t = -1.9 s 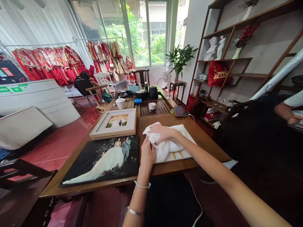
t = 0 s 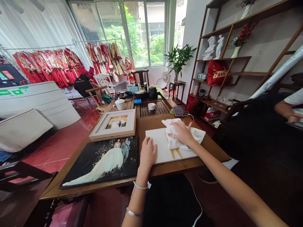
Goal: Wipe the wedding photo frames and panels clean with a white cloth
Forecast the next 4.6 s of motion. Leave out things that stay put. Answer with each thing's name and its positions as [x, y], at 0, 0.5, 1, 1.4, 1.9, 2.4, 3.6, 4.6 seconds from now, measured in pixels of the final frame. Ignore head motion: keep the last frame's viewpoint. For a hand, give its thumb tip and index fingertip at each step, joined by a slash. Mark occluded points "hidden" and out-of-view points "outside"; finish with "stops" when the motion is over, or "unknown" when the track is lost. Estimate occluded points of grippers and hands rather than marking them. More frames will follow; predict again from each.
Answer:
white cloth: [181, 135] [192, 155] [182, 136] [180, 135] [189, 153] [177, 134] [181, 136] [191, 150]
right hand: [169, 134]/[169, 125] [186, 159]/[176, 145] [175, 136]/[170, 127] [173, 137]/[168, 128] [184, 155]/[174, 144] [168, 134]/[165, 126] [176, 138]/[169, 129] [183, 151]/[174, 140]

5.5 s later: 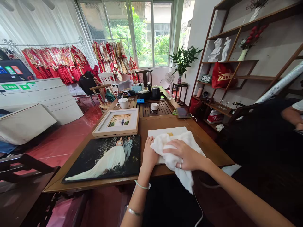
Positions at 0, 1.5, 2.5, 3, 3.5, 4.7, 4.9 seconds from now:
white cloth: [177, 155] [196, 153] [178, 154] [172, 142] [171, 142] [189, 138] [186, 133]
right hand: [175, 163]/[163, 153] [183, 150]/[178, 142] [171, 161]/[161, 155] [163, 143]/[158, 137] [161, 143]/[155, 138] [180, 135]/[175, 128] [178, 130]/[174, 125]

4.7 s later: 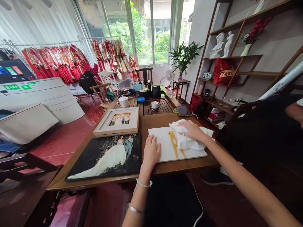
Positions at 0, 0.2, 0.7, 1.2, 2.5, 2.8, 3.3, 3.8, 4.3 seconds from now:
white cloth: [190, 136] [187, 131] [204, 159] [189, 134] [188, 140] [185, 132] [196, 150] [187, 131] [173, 135]
right hand: [181, 133]/[176, 126] [179, 128]/[175, 123] [194, 158]/[183, 152] [180, 132]/[175, 127] [178, 139]/[176, 127] [175, 130]/[173, 123] [189, 153]/[184, 139] [178, 129]/[177, 123] [164, 133]/[163, 126]

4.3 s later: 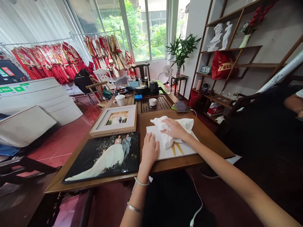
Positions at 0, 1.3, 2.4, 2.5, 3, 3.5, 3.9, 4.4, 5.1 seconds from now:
white cloth: [171, 132] [162, 133] [185, 135] [184, 130] [185, 143] [179, 144] [173, 133] [174, 148] [188, 131]
left hand: [157, 142]/[156, 136] [149, 138]/[154, 138] [154, 141]/[155, 138] [154, 141]/[155, 138] [154, 141]/[156, 139] [154, 141]/[156, 139] [154, 141]/[155, 140] [155, 143]/[157, 140] [154, 141]/[156, 139]
right hand: [162, 131]/[161, 123] [153, 136]/[150, 130] [179, 134]/[173, 127] [176, 128]/[172, 121] [179, 145]/[170, 133] [173, 147]/[163, 139] [160, 132]/[158, 125] [165, 154]/[160, 148] [178, 127]/[176, 123]

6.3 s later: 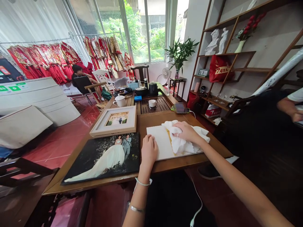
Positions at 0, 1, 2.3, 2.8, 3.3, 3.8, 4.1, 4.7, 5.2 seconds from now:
white cloth: [185, 137] [182, 141] [181, 152] [181, 136] [170, 146] [186, 152] [188, 131] [192, 145] [180, 131]
left hand: [154, 141]/[156, 140] [154, 141]/[157, 140] [155, 139]/[156, 137] [156, 141]/[157, 137] [151, 133]/[154, 133] [158, 138]/[157, 137] [163, 145]/[156, 136] stops
right hand: [174, 134]/[172, 129] [173, 140]/[169, 135] [182, 161]/[171, 167] [174, 136]/[168, 130] [164, 153]/[155, 151] [182, 154]/[173, 156] [183, 130]/[176, 126] [188, 147]/[179, 146] [171, 129]/[166, 125]

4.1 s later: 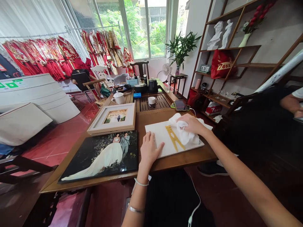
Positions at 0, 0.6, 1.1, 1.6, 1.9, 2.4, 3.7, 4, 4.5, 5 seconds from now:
white cloth: [188, 129] [192, 143] [179, 130] [174, 141] [196, 135] [198, 137] stops
white wedding photo panel with yellow stand: [172, 138] [172, 138] [172, 138] [172, 138] [172, 137] [171, 137] [173, 105] [164, 110] [140, 112] [157, 113]
left hand: [162, 143]/[155, 134] [160, 142]/[154, 134] [160, 142]/[154, 134] [152, 142]/[151, 133] [152, 139]/[151, 132] [150, 133]/[142, 127] [159, 114]/[144, 101] [143, 123]/[140, 121] [124, 116]/[122, 116] [133, 114]/[130, 110]
right hand: [183, 128]/[176, 124] [188, 146]/[178, 144] [171, 127]/[166, 122] [177, 148]/[168, 152] [191, 133]/[187, 129] [191, 132]/[187, 128] [166, 125]/[166, 118] [172, 117]/[177, 110] [155, 115]/[153, 110] [170, 114]/[168, 111]

